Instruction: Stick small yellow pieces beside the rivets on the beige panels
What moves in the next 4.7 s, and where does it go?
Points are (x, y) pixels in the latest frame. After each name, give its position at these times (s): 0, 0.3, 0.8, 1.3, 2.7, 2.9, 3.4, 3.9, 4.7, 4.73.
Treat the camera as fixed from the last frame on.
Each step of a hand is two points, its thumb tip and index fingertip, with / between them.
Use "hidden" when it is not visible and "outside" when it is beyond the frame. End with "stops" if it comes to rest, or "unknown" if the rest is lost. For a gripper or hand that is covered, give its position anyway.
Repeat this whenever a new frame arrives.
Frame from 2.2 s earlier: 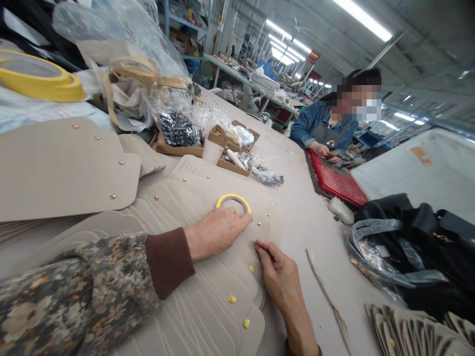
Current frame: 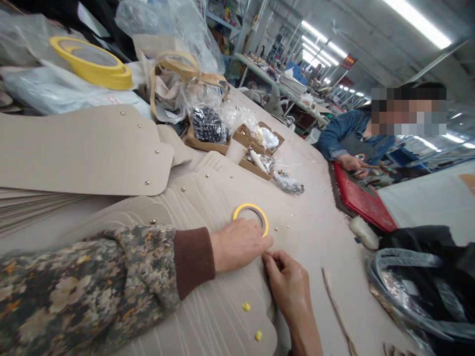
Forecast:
thin yellow tape roll: (250, 222) (250, 221) (256, 220) (258, 225) (249, 215) (248, 215) (249, 214) (259, 221) (264, 223) (264, 223)
small yellow tape piece: hidden hidden hidden hidden hidden (273, 238) (269, 245) (265, 253) stops
left hand: (261, 247)/(258, 248) (261, 245)/(259, 247) (261, 241)/(263, 246) (272, 253)/(281, 240) (259, 235)/(260, 239) (258, 234)/(258, 238) (260, 235)/(260, 238) (273, 242)/(287, 230) (280, 245)/(274, 245) (281, 246)/(275, 246)
right hand: (267, 254)/(264, 260) (272, 262)/(269, 266) (267, 260)/(261, 269) (280, 255)/(275, 248) (276, 236)/(276, 234) (279, 241)/(276, 244) (271, 242)/(267, 246) (283, 248)/(281, 237) (285, 243)/(281, 250) (285, 244)/(282, 251)

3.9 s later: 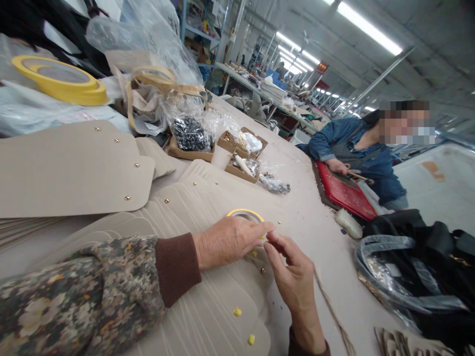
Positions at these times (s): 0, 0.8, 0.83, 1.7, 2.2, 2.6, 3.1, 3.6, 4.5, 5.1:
thin yellow tape roll: (246, 224) (250, 225) (251, 226) (242, 217) (240, 217) (239, 218) (250, 229) (251, 231) (243, 218) (241, 221)
small yellow tape piece: hidden hidden hidden hidden hidden hidden hidden hidden (280, 243) (270, 243)
left hand: (261, 244)/(272, 229) (267, 245)/(262, 246) (268, 246)/(263, 246) (250, 236)/(253, 237) (248, 234)/(251, 236) (246, 235)/(250, 238) (259, 247)/(266, 246) (260, 251)/(272, 242) (253, 239)/(254, 244) (251, 240)/(252, 245)
right hand: (270, 248)/(268, 238) (271, 243)/(268, 250) (271, 244)/(269, 251) (265, 270)/(264, 277) (265, 267)/(268, 263) (265, 274)/(264, 277) (270, 267)/(264, 272) (272, 254)/(264, 253) (282, 244)/(278, 249) (271, 241)/(269, 248)

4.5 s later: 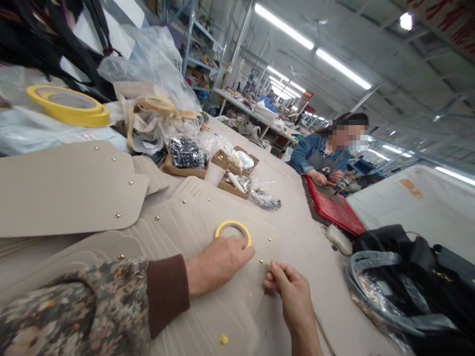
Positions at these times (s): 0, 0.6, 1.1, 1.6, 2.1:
small yellow tape piece: (269, 264) (260, 264) (261, 265) (263, 271) hidden
left hand: (243, 260)/(244, 265) (241, 262)/(241, 267) (239, 261)/(242, 265) (237, 249)/(242, 249) (234, 259)/(238, 261)
right hand: (271, 265)/(268, 270) (261, 262)/(260, 270) (264, 268)/(262, 269) (264, 269)/(262, 268) (273, 269)/(266, 262)

